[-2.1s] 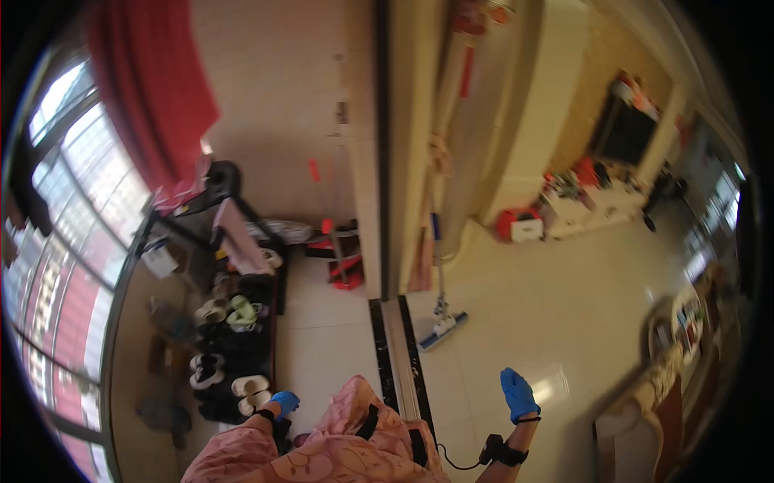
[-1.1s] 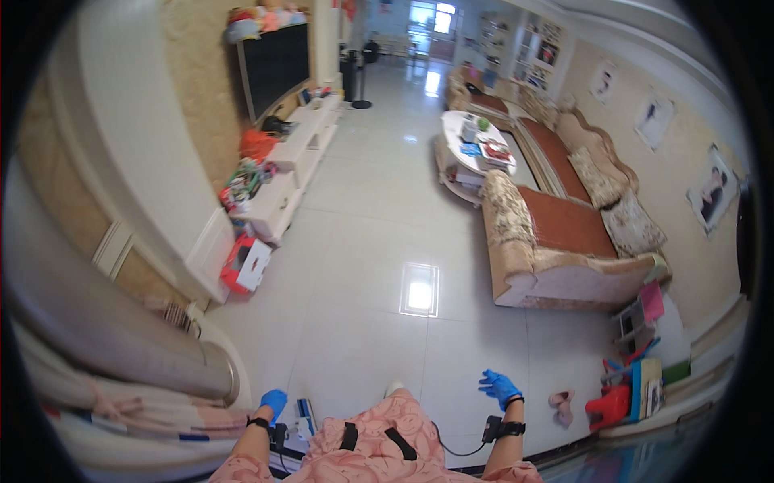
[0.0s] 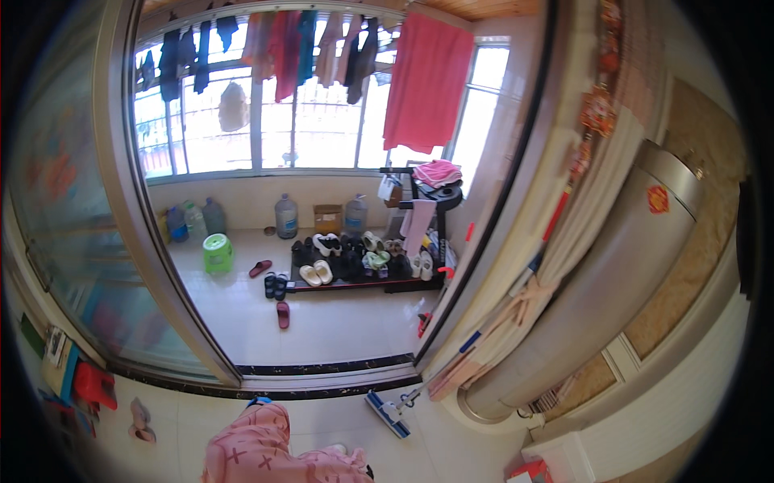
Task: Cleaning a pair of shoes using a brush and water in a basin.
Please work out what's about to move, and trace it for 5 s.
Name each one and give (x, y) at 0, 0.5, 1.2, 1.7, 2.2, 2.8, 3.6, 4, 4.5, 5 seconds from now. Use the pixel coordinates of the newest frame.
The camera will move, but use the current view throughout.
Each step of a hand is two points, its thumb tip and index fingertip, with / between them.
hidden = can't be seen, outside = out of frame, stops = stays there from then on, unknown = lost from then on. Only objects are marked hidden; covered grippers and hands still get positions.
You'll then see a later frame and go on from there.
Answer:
dark gray shorts: (169, 66) (169, 66) (169, 66) (169, 66) (169, 66) (169, 66) (172, 72) (173, 71) (176, 73) (168, 91)
left hand: (271, 417)/(268, 417) (280, 409)/(279, 411) (271, 402)/(269, 404) (224, 400)/(224, 401) (245, 255)/(245, 262) (195, 231)/(194, 238) (151, 128)/(148, 128) (165, 77)/(161, 75) (175, 86)/(172, 88) (164, 119)/(162, 124)
right hand: outside (459, 476)/(453, 475) (463, 464)/(458, 466) (395, 378)/(392, 383) (328, 266)/(332, 272) (250, 157)/(249, 160) (168, 90)/(174, 83) (164, 92)/(166, 94) (171, 99)/(172, 100) (179, 92)/(180, 91)

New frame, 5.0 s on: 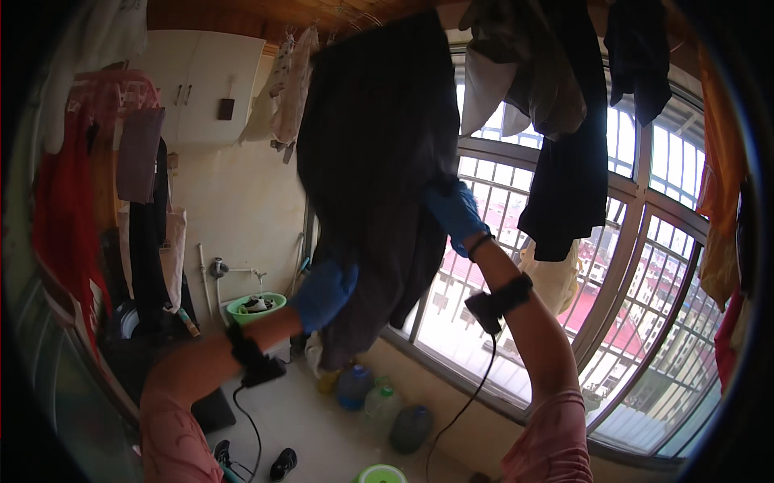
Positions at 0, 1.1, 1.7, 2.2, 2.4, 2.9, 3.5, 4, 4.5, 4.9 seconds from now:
dark gray shorts: (377, 175) outside hidden hidden hidden hidden hidden hidden hidden hidden
left hand: (354, 269)/(342, 278) outside unknown
right hand: (434, 192)/(438, 187) outside unknown

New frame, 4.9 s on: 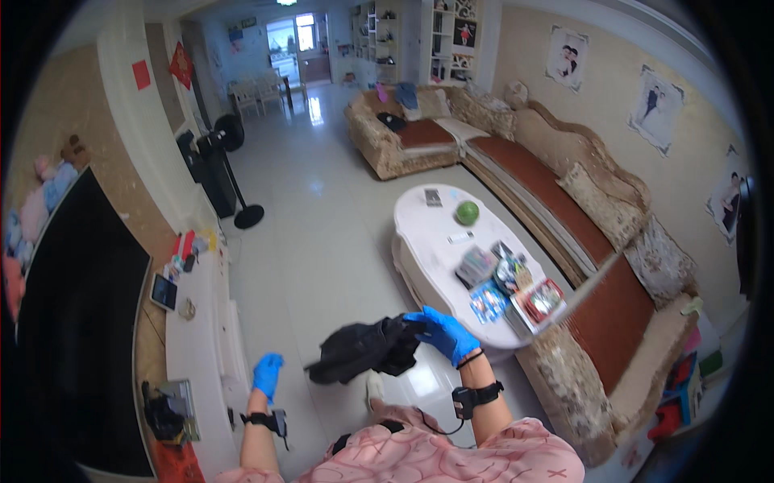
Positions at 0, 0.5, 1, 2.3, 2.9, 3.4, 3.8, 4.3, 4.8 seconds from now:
dark gray shorts: (365, 349) (339, 232) (320, 152) (354, 106) (367, 129) (373, 123) stops
long gold fur-trimmed cushion: (484, 116) (484, 116) (484, 116) (484, 116) (484, 116) (484, 116) (470, 108) (470, 110) (500, 133)
left hand: (273, 366)/(277, 367) (257, 368)/(259, 371) (269, 207)/(269, 203) (375, 107)/(375, 108) (368, 138)/(366, 139) (421, 110)/(421, 112) (408, 124)/(407, 126) (419, 118)/(418, 122) (420, 122)/(420, 124)
right hand: (424, 310)/(406, 316) (342, 198)/(334, 205) (330, 135)/(323, 144) (442, 121)/(440, 122) (475, 114)/(473, 115) (473, 106)/(473, 109) (475, 110)/(484, 109) (482, 117)/(483, 117) (518, 129)/(525, 129)

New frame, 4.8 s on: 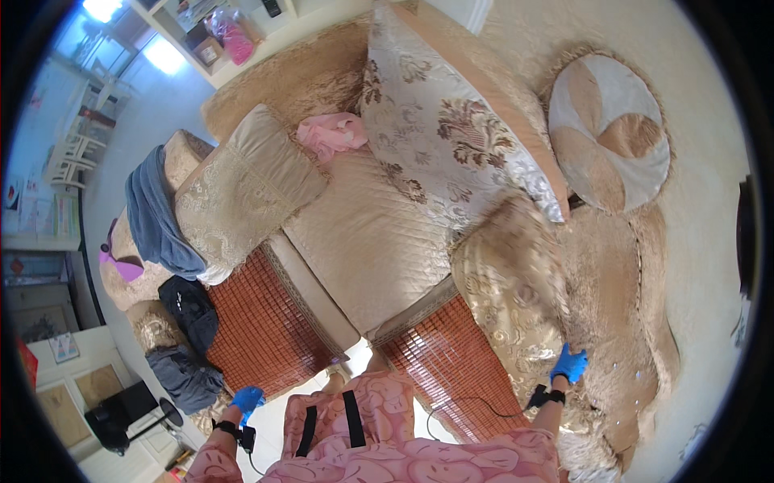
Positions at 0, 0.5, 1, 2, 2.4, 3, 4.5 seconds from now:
long gold fur-trimmed cushion: (520, 308) outside stops
pink plastic bag: (331, 133) (331, 133) (346, 129) (278, 392) (216, 415) (195, 431) (230, 438)
left hand: (264, 389)/(267, 395) (278, 418)/(283, 418) (315, 466)/(320, 466) (289, 363)/(293, 359) (211, 425)/(199, 409) (160, 432)/(154, 421) (200, 439)/(196, 429)
right hand: (569, 346)/(585, 353) (370, 185)/(372, 169) (377, 147)/(379, 141) (313, 392)/(317, 388) (244, 413)/(242, 406) (216, 403)/(202, 387) (234, 397)/(238, 394)

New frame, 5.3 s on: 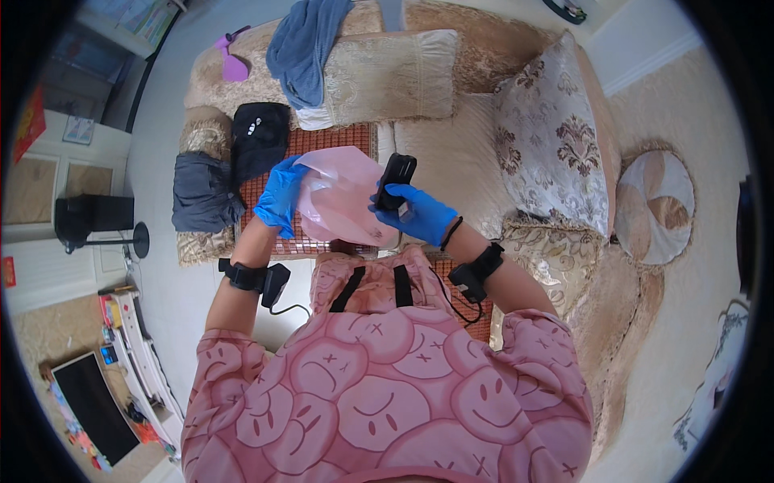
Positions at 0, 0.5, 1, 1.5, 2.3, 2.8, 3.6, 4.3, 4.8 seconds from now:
pink plastic bag: (342, 196) (353, 200) (314, 220) (303, 234) (336, 237) (347, 230) (427, 215) (458, 203) (414, 220)
black rectangular phone holder: (395, 182) (387, 155) (333, 233) (333, 248) (365, 258) (371, 232) (517, 206) (486, 188) (411, 184)
left hand: (310, 166)/(319, 162) (310, 174)/(323, 172) (267, 204)/(281, 201) (262, 215)/(276, 208) (305, 206)/(315, 192) (301, 204)/(311, 187) (387, 162)/(394, 165) (454, 168)/(466, 169) (388, 171)/(396, 160)
right hand: (393, 188)/(379, 190) (376, 167)/(369, 162) (331, 243)/(323, 233) (307, 247)/(306, 243) (349, 252)/(346, 243) (369, 232)/(362, 232) (504, 218)/(501, 194) (470, 194)/(463, 183) (408, 193)/(399, 148)

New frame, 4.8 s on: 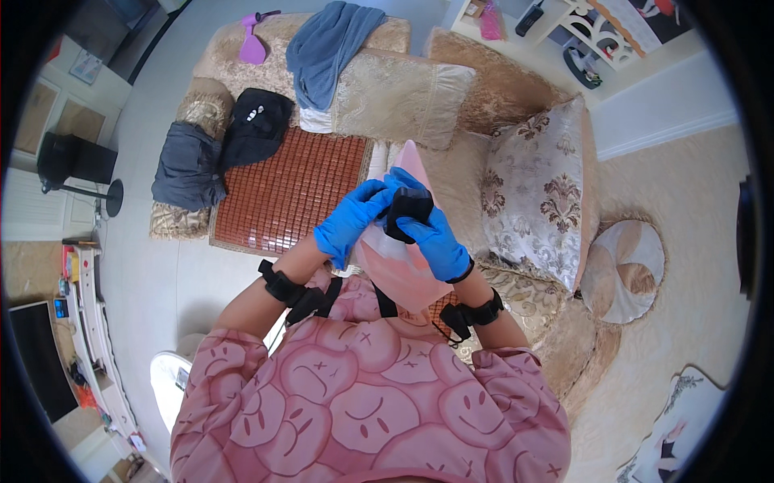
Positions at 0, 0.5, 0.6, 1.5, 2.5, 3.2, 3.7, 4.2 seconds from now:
pink plastic bag: (402, 248) (371, 229) (366, 223) (477, 146) (411, 194) (411, 194) (411, 194) hidden
black rectangular phone holder: (409, 214) (377, 237) (390, 226) (515, 122) (165, 316) (140, 336) (146, 348) (122, 394)
small black clip piece: hidden hidden (298, 221) (267, 257) (169, 353) (150, 372) (161, 357) (120, 408)
left hand: (388, 196)/(397, 187) (324, 204)/(332, 192) (311, 208)/(321, 197) (265, 239)/(273, 252) (176, 369)/(170, 332) (151, 371)/(150, 360) (146, 349)/(154, 346) (121, 414)/(113, 380)
right hand: (404, 222)/(405, 177) (385, 241)/(368, 236) (389, 224)/(383, 222) (504, 126)/(501, 130) (176, 338)/(160, 317) (148, 355)/(137, 336) (141, 358)/(139, 332) (103, 385)/(113, 380)

